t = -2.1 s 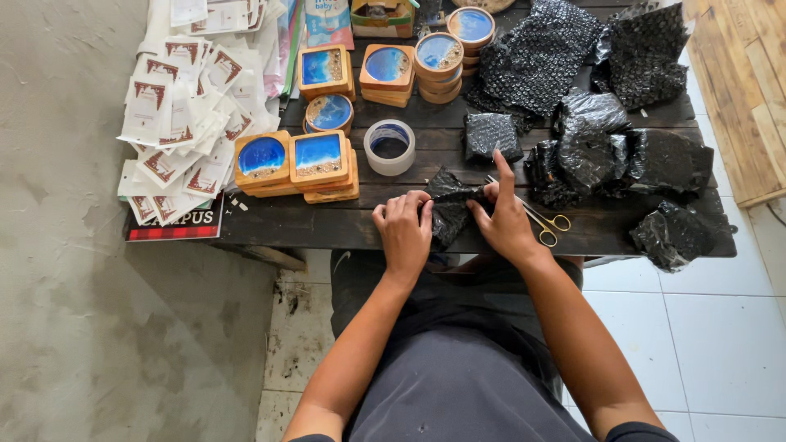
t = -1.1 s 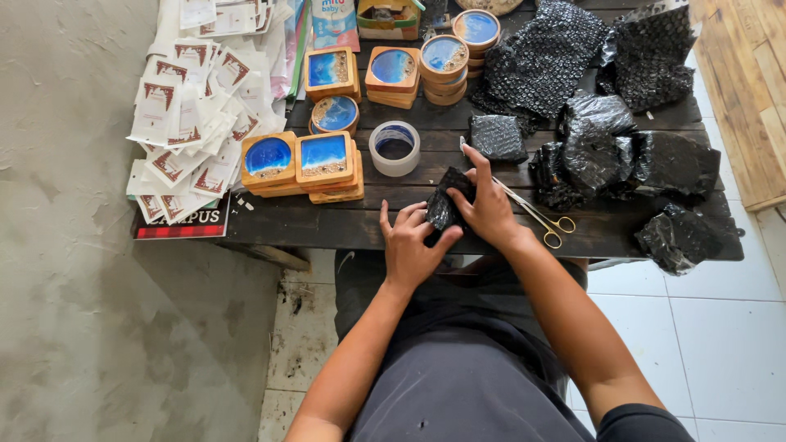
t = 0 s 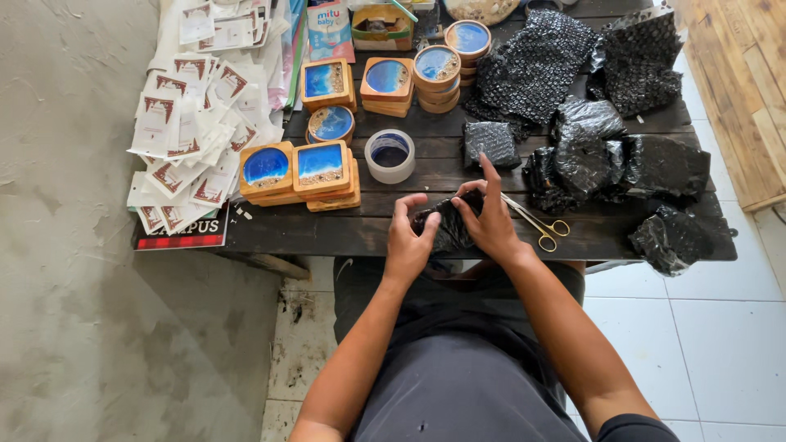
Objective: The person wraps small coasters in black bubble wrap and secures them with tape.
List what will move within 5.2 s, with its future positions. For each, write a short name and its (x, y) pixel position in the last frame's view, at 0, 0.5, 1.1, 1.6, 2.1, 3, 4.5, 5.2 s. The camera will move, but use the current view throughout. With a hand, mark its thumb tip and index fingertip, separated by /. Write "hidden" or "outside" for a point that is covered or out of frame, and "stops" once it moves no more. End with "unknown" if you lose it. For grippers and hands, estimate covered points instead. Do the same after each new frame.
coaster wrapped in black bubble wrap: (448, 222) (452, 231) (459, 248) (456, 226) (456, 223) (452, 223) (442, 234) (450, 233)
left hand: (437, 218)/(425, 201) (437, 213)/(437, 208) (451, 236)/(446, 219) (446, 228)/(440, 220) (441, 232)/(430, 223) (441, 234)/(429, 231) (434, 239)/(429, 234) (430, 236)/(422, 224)
right hand: (456, 203)/(483, 155) (467, 217)/(522, 169) (481, 222)/(531, 178) (462, 233)/(460, 226) (456, 235)/(452, 230) (448, 231)/(450, 222) (467, 285)/(478, 253) (490, 234)/(489, 234)

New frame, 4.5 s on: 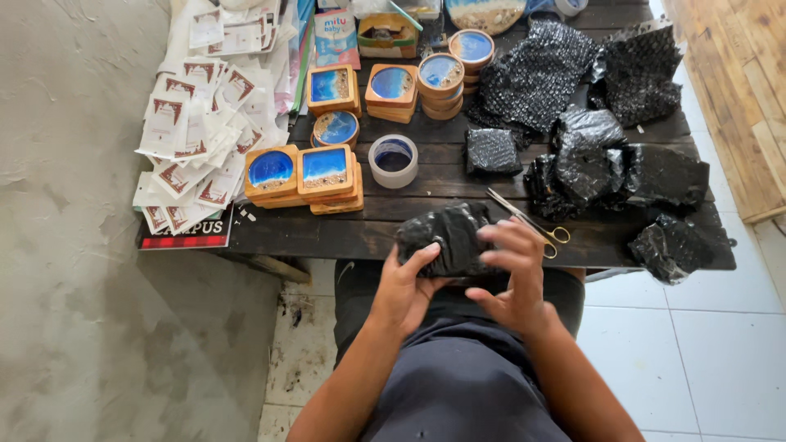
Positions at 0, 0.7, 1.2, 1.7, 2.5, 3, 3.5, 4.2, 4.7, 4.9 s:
coaster wrapped in black bubble wrap: (446, 239) (452, 239) (452, 238) (452, 228) (459, 226) stops
roll of clear tape: (393, 161) (393, 161) (393, 161) (393, 162) (461, 228) (429, 231) (426, 246) (431, 325) (425, 329) (423, 331)
gold-handled scissors: (528, 221) (528, 221) (528, 221) (528, 221) (528, 221) (528, 221) (528, 221) (528, 221) (532, 230) (537, 235)
left hand: (436, 245)/(431, 240) (432, 242)/(424, 231) (417, 236)/(417, 232) (407, 191)/(401, 167) (452, 248)/(443, 228) (414, 226)/(402, 228) (406, 223)/(407, 222) (428, 294)/(421, 296) (412, 300)/(410, 303) (415, 299)/(409, 305)
right hand: (468, 291)/(479, 259) (491, 242)/(490, 242) (492, 233)/(496, 232) (483, 223)/(487, 210) (483, 232)/(490, 212) (434, 254)/(443, 256) (430, 271)/(437, 267) (534, 260)/(531, 251) (547, 255)/(553, 240) (560, 263)/(561, 258)

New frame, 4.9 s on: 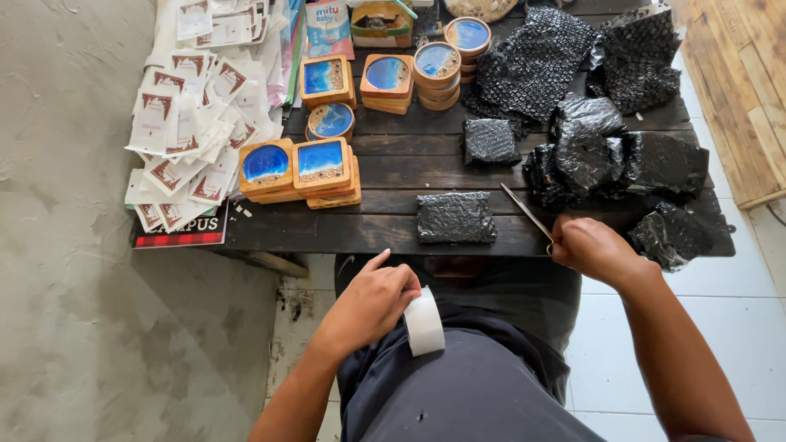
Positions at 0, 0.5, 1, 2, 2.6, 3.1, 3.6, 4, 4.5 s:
roll of clear tape: (424, 322) (422, 320) (424, 319) (417, 326) (416, 311) (397, 189) (391, 194) (391, 187) (398, 159)
gold-handled scissors: (538, 222) (538, 239) (476, 276) (511, 252) (534, 227) (524, 218) (540, 226) stops
left hand: (415, 289)/(409, 295) (414, 287)/(410, 290) (420, 288)/(417, 290) (422, 297)/(417, 262) (431, 307)/(397, 240) (414, 198)/(405, 149) (409, 200)/(392, 163) (415, 198)/(380, 155) (408, 137)/(372, 99)
right hand: (560, 250)/(561, 246) (579, 272)/(575, 248) (528, 303)/(515, 275) (545, 297)/(550, 270) (546, 264)/(565, 248) (546, 240)/(551, 234) (468, 245)/(472, 189) (462, 254)/(462, 198) (460, 231)/(465, 208)

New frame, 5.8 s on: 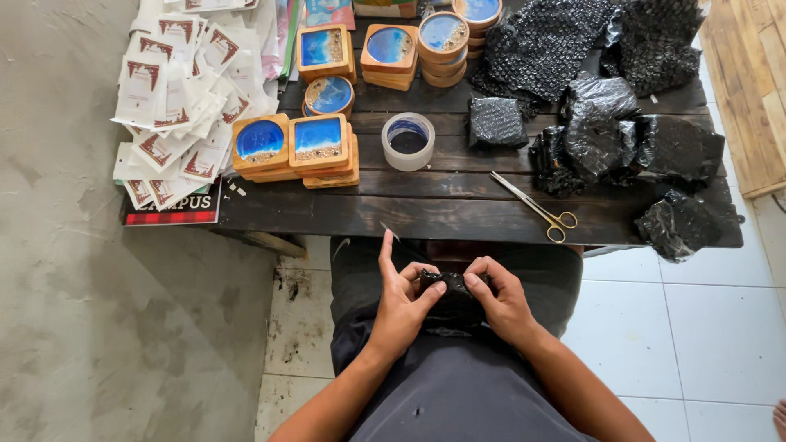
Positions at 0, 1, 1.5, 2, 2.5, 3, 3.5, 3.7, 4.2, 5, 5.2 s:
coaster wrapped in black bubble wrap: (452, 295) (446, 302) (450, 309) (448, 310) (465, 261) (444, 246) (439, 242) (438, 241) (436, 243) (436, 239) (424, 221)
left hand: (443, 286)/(386, 235) (443, 300)/(400, 232) (443, 307)/(416, 242) (444, 314)/(404, 237) (435, 290)/(400, 238) (430, 247)/(440, 235) (443, 258)/(441, 239) (440, 254)/(438, 241) (437, 261)/(435, 245) (433, 257)/(441, 236) (429, 244)/(420, 210)
right hand: (469, 276)/(464, 279) (454, 296)/(457, 286) (434, 244)/(426, 237) (466, 236)/(462, 236) (464, 279)/(520, 217) (455, 296)/(508, 241) (457, 286)/(470, 253) (458, 283)/(481, 249) (458, 289)/(465, 247) (458, 290)/(481, 246) (490, 290)/(490, 274)

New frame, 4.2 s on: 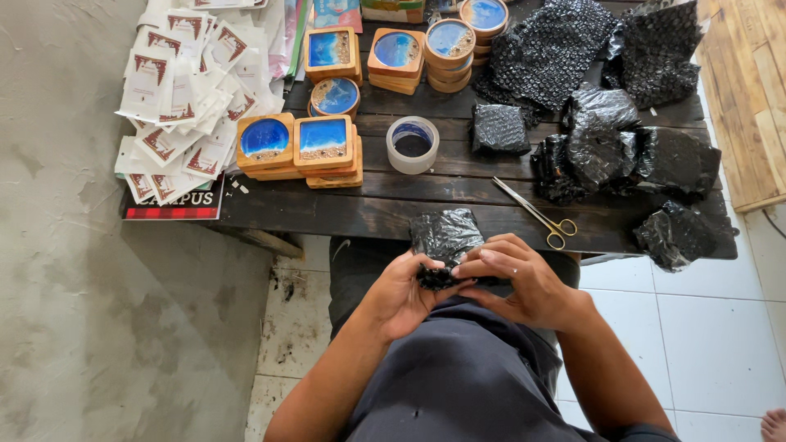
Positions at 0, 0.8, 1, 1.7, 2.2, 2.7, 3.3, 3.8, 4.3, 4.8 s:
coaster wrapped in black bubble wrap: (447, 246) (448, 242) (436, 224) (424, 222) (431, 230) (448, 251) (455, 258) (473, 253) (472, 212) (465, 210)
left hand: (443, 264)/(442, 249) (440, 260)/(448, 239) (437, 247)/(429, 213) (445, 255)/(393, 200) (439, 254)/(395, 208) (445, 256)/(429, 218) (470, 254)/(414, 219) (438, 291)/(439, 223) (405, 232)/(406, 210) (420, 174)/(412, 156)
right hand: (466, 292)/(476, 251) (466, 293)/(492, 250) (500, 293)/(499, 279) (467, 257)/(475, 268) (458, 266)/(466, 268) (478, 271)/(479, 263) (504, 266)/(497, 244) (480, 275)/(493, 210) (486, 226)/(499, 186) (485, 218)/(492, 190)

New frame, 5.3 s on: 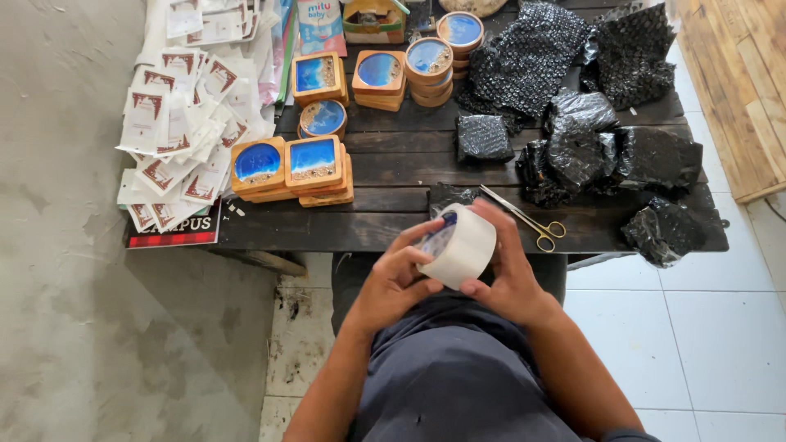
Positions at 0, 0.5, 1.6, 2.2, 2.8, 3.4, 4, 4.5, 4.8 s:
roll of clear tape: (456, 247) (447, 252) (459, 306) (433, 255) (423, 254) (421, 255) (429, 259) (438, 256) (453, 255)
left hand: (439, 284)/(431, 261) (452, 299)/(428, 218) (438, 280)/(452, 328) (461, 292)/(403, 223) (456, 281)/(388, 228) (454, 276)/(387, 229) (464, 293)/(397, 227) (453, 284)/(410, 228) (442, 271)/(412, 220)
right hand: (474, 294)/(488, 199) (449, 296)/(452, 266) (466, 312)/(459, 286) (456, 283)/(460, 261) (449, 270)/(458, 240) (451, 270)/(473, 239) (471, 258)/(485, 246) (470, 277)/(471, 266) (461, 281)/(471, 283)

